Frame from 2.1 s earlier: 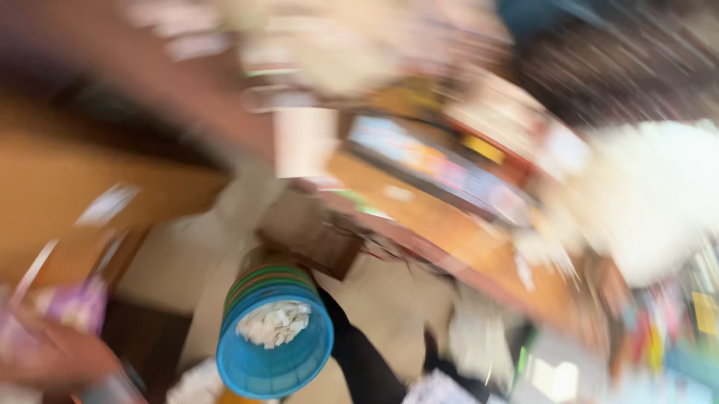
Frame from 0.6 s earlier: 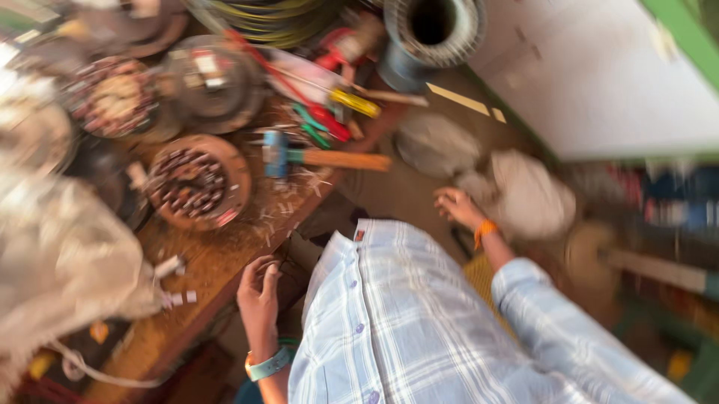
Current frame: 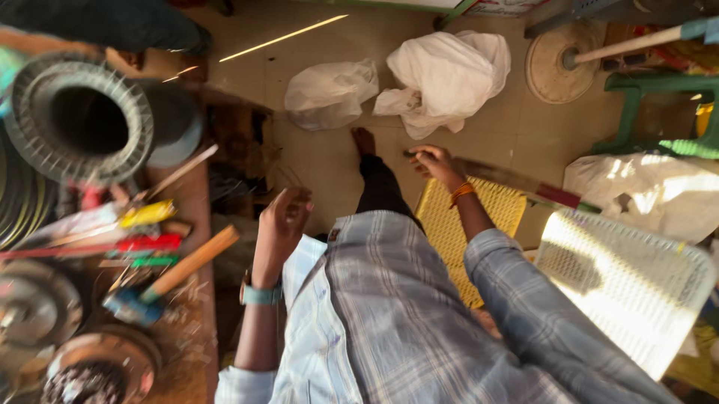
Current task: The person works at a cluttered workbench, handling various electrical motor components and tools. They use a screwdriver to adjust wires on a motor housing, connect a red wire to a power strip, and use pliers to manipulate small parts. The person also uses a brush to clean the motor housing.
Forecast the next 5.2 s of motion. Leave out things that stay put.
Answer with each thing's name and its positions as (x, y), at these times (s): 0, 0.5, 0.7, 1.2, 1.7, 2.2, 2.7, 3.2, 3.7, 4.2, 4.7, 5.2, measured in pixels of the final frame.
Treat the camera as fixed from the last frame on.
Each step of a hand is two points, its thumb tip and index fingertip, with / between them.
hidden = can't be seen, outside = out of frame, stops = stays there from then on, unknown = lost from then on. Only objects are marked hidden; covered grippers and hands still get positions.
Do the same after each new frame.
white plastic carry bag: (329, 94) (329, 94) (330, 100) (343, 119) (362, 157) (360, 141) (378, 99) (368, 66) (359, 120) (388, 35) (349, 107) (280, 140)
grey fan motor housing with capacitor: hidden hidden hidden (328, 119) hidden hidden hidden hidden (374, 88) (499, 26) (475, 27) (286, 170)
left hand: (306, 206)/(304, 196) (340, 110)/(340, 89) (344, 124)/(340, 123) (326, 155)/(310, 157) (352, 206)/(345, 216) (348, 245)/(351, 261) (358, 228)/(348, 236) (271, 188)/(274, 187) (307, 183)/(317, 180) (417, 115)/(389, 81) (337, 160)/(333, 158) (225, 384)/(226, 373)
right hand: (415, 153)/(408, 152) (413, 169)/(406, 166) (432, 184)/(426, 182) (381, 132)/(372, 131) (347, 185)/(338, 186) (390, 171)/(382, 171) (381, 141)/(373, 137) (351, 121)/(343, 112) (398, 101)/(392, 81) (524, 23)/outside (490, 26)/(489, 5) (290, 205)/(267, 181)

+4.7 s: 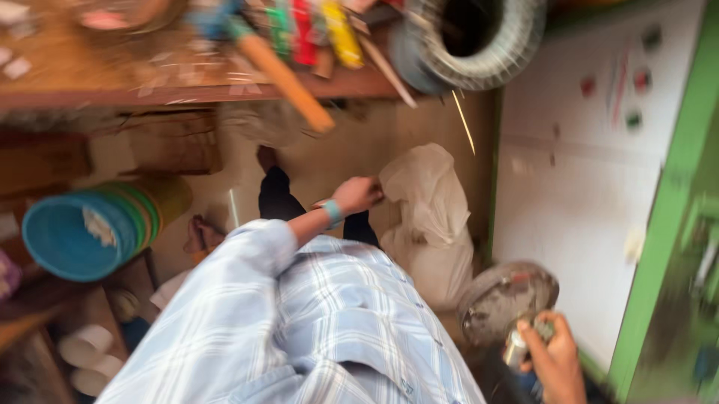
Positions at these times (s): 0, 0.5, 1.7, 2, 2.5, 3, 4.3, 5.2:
white plastic carry bag: (427, 196) (369, 133) stops
grey fan motor housing with capacitor: (509, 303) (403, 171) (109, 74) (94, 69) (156, 84) (96, 69) stops
left hand: (382, 193)/(381, 187) (118, 110)/(133, 109) (104, 108)/(114, 99) (103, 109)/(108, 99) (97, 97)/(129, 101) outside outside outside
right hand: (521, 324)/(532, 318) (374, 190)/(393, 164) (85, 101)/(78, 85) (16, 90)/(12, 75) (225, 58)/(225, 57) (249, 56)/(248, 51) (343, 79)/(340, 73) outside

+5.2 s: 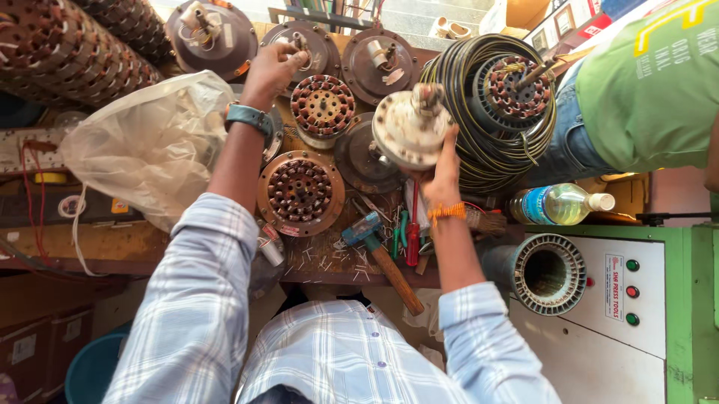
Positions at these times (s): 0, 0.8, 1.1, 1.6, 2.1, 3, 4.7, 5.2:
cream fan motor housing: (412, 128) (403, 101) (391, 100) stops
left hand: (304, 53)/(298, 50) (310, 86)/(293, 75) (331, 134)/(337, 76) (338, 123)/(324, 50) (297, 98)/(319, 85) (139, 279)/(131, 272) outside unknown
right hand: (457, 129)/(430, 132) (434, 94)/(452, 84) (421, 100)/(445, 86) (427, 172)/(418, 165) (350, 113)/(335, 107) (355, 129)/(356, 133) (170, 167)/(183, 159) (243, 275)/(256, 266)

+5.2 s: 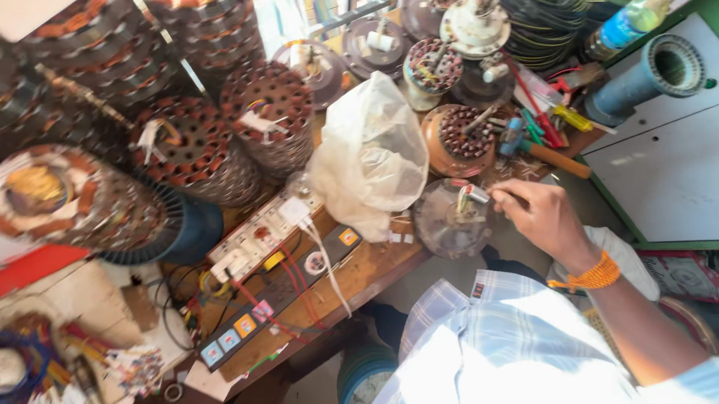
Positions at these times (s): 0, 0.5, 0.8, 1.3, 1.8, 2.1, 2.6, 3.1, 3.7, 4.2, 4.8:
translucent plastic bag: (371, 157) (337, 190) (342, 204) (347, 191) stops
cream spool-shaped stand: hidden (230, 356) (348, 66) (343, 74) (322, 70) (328, 71) (320, 75) (320, 71) (341, 76) stops
copper-wound stator with long shaft: outside outside outside outside outside outside outside outside outside (339, 42) hidden
right hand: (500, 197)/(496, 190) (363, 146)/(349, 143) (381, 215)/(366, 208) (447, 192)/(434, 186) (561, 125)/(547, 127) (593, 80)/(581, 82) (602, 34)/(587, 37) outside outside (329, 28)/(335, 18) (534, 95)/(527, 101)

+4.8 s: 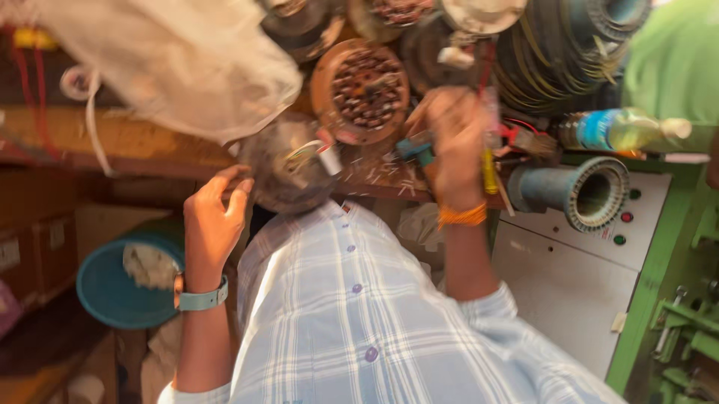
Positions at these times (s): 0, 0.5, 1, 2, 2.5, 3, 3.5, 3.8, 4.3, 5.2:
brown motor housing with exposed stator: (361, 91) (347, 86) (348, 95) outside outside outside (640, 6) stops
left hand: (247, 182)/(244, 168) (329, 69)/(299, 53) (343, 83)/(310, 49) outside outside (364, 21)/outside (257, 202)/(226, 189) (252, 189)/(247, 179) (273, 187)/(303, 148) (294, 168)/(289, 142)
right hand: (437, 103)/(433, 106) (403, 80)/(410, 68) (391, 91)/(401, 83) outside (634, 16)/(611, 12) (638, 6)/(606, 15) (464, 136)/(452, 133) (456, 219)/(447, 214) (605, 251)/(581, 238) (593, 210)/(564, 199)

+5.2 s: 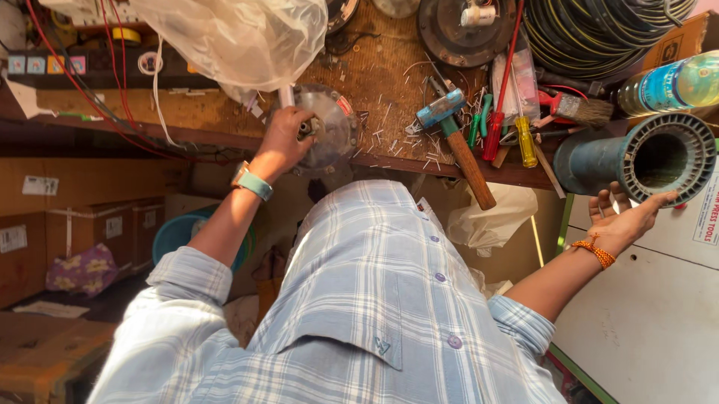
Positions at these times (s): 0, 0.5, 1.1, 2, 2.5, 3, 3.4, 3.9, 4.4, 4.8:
grey fan motor housing with capacitor: (315, 129) (314, 127) (270, 131) (396, 51) (418, 55) (386, 47) (387, 50) (399, 55) (397, 60) (390, 59)
blue-grey spool-shaped stand: (638, 160) (661, 197) (430, 77) hidden hidden hidden hidden hidden hidden hidden
small green-handled screwdriver: hidden hidden hidden (489, 111) (489, 111) (486, 99) (488, 98) (419, 104) (413, 96) (409, 98)
left hand: (321, 143)/(317, 118) (326, 133)/(320, 124) (285, 144)/(281, 132) (383, 77)/(386, 58) (340, 98)/(333, 32) (337, 109)/(322, 78) (374, 90)/(364, 69) (371, 73)/(359, 69) (366, 74)/(358, 69) (368, 77)/(357, 76)
right hand: (676, 196)/(638, 188) (707, 250)/(689, 225) (482, 122)/(477, 111) (451, 190)/(442, 186) (503, 164)/(496, 159) (462, 126)/(479, 100) (492, 108)/(480, 98) (406, 99)/(402, 89) (416, 93)/(404, 87) (410, 94)/(391, 114)

